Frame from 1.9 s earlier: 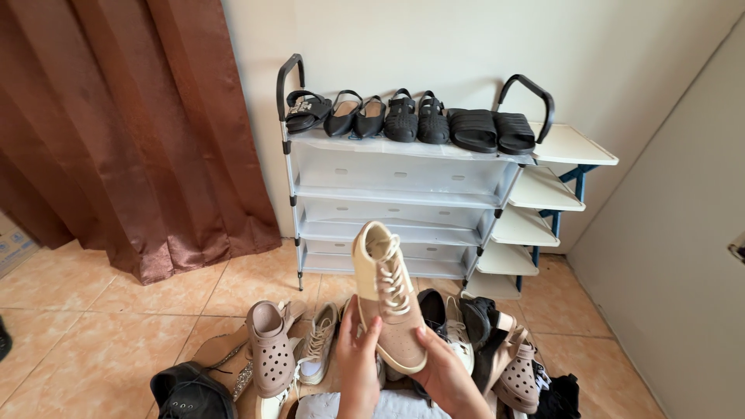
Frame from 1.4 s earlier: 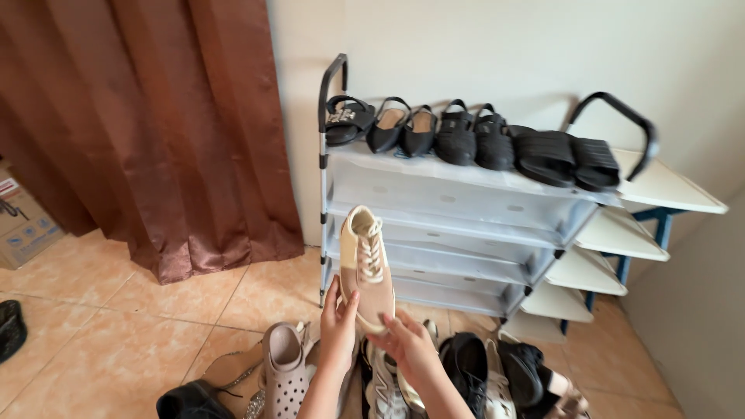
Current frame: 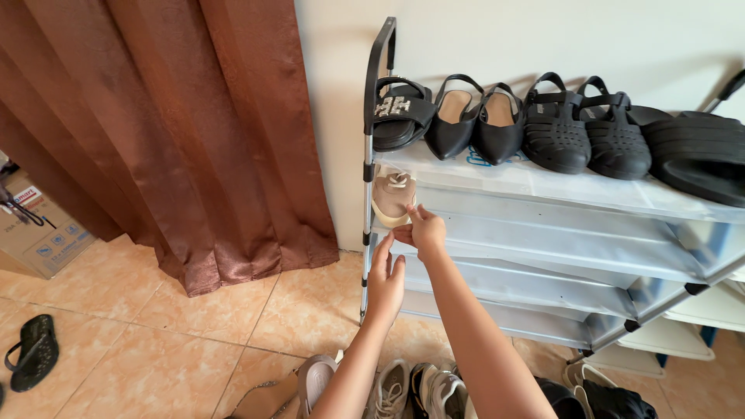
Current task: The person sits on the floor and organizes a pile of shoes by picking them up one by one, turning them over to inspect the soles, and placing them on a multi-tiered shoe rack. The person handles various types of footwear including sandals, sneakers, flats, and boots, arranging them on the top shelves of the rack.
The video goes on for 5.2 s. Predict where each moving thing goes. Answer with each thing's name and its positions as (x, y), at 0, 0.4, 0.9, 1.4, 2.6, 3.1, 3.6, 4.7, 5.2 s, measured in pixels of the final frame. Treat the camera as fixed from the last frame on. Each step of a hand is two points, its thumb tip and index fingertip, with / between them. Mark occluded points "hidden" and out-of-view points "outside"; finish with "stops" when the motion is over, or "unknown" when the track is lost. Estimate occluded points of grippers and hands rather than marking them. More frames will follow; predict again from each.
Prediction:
tan and cream canvas sneaker: (393, 196) (405, 206) stops
taupe perforated clog: (317, 384) (317, 384) (317, 384) (317, 384) (317, 384) (317, 384) (327, 404) (536, 400) outside
cream Mary Jane flat: outside outside outside outside outside outside (488, 418) outside outside
left hand: (400, 258)/(390, 232) (403, 291)/(391, 265) (441, 367)/(425, 330) outside outside outside/(389, 408) outside/(332, 410) outside outside
right hand: (408, 207)/(419, 207) (436, 261)/(449, 232) (598, 395)/(636, 354) outside outside outside outside outside outside

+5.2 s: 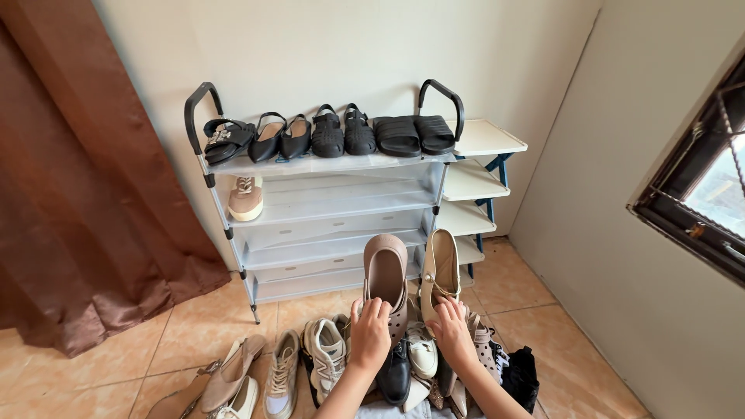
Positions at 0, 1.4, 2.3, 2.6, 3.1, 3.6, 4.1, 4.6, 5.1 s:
taupe perforated clog: (385, 283) (240, 375) (248, 390) stops
cream Mary Jane flat: (440, 277) (281, 357) (282, 365) stops
chunky white and beige sneaker: (327, 355) (327, 355) (327, 355) (327, 355) (327, 355) (327, 355) (334, 339) (328, 330) (324, 303)
left hand: (382, 316)/(387, 308) (251, 400)/(248, 384) (322, 349)/(308, 319) (361, 339)/(351, 306) (405, 346)/(399, 313) (363, 360)/(354, 342) (340, 352)/(334, 333) (334, 344)/(329, 332) (331, 316)/(331, 303)
right hand: (428, 322)/(436, 309) (290, 390)/(286, 363) (340, 335)/(344, 300) (384, 324)/(392, 287) (447, 325)/(463, 293) (400, 333)/(406, 304) (383, 331)/(390, 309) (380, 325)/(387, 298) (346, 339)/(351, 318)

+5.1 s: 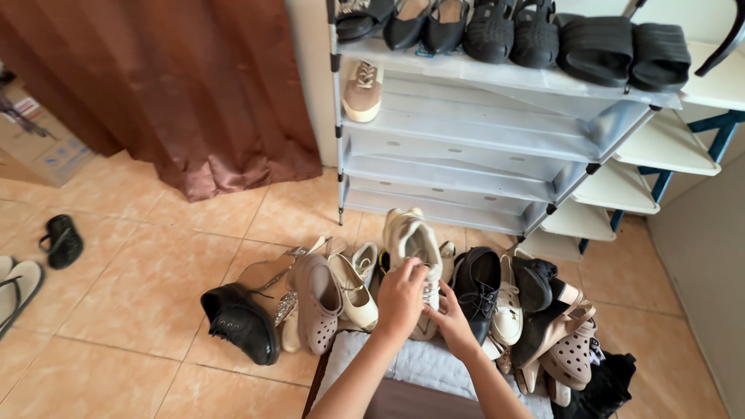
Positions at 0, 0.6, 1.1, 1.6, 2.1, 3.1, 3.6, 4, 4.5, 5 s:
chunky white and beige sneaker: (414, 265) (475, 235) (550, 243) (424, 225) (267, 260) (385, 271) (386, 284) stops
left hand: (421, 283)/(425, 269) (480, 281)/(435, 227) (546, 291)/(506, 227) (384, 232)/(407, 217) (221, 269)/(254, 236) (365, 274)/(368, 274) (374, 285)/(367, 275) (399, 294)/(390, 280) (468, 320)/(453, 298) (453, 315)/(433, 303)
right hand: (425, 305)/(433, 282) (476, 282)/(493, 249) (538, 291)/(561, 263) (417, 299)/(470, 260) (287, 349)/(318, 281) (379, 297)/(406, 282) (381, 288)/(405, 272) (411, 296)/(437, 279) (481, 327)/(508, 310) (498, 336)/(521, 325)

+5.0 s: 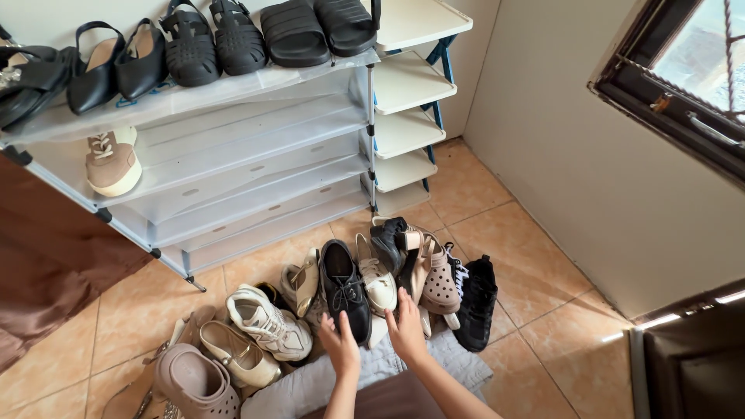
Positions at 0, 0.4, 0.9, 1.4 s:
black leather lace-up shoe: (345, 290) (348, 288) (352, 292) (271, 239)
left hand: (343, 316)/(325, 314) (338, 307)/(327, 309) (339, 298)/(336, 301) (258, 259)/(252, 249)
right hand: (387, 311)/(402, 289) (355, 324)/(377, 294) (353, 318)/(369, 289) (279, 268)/(292, 231)

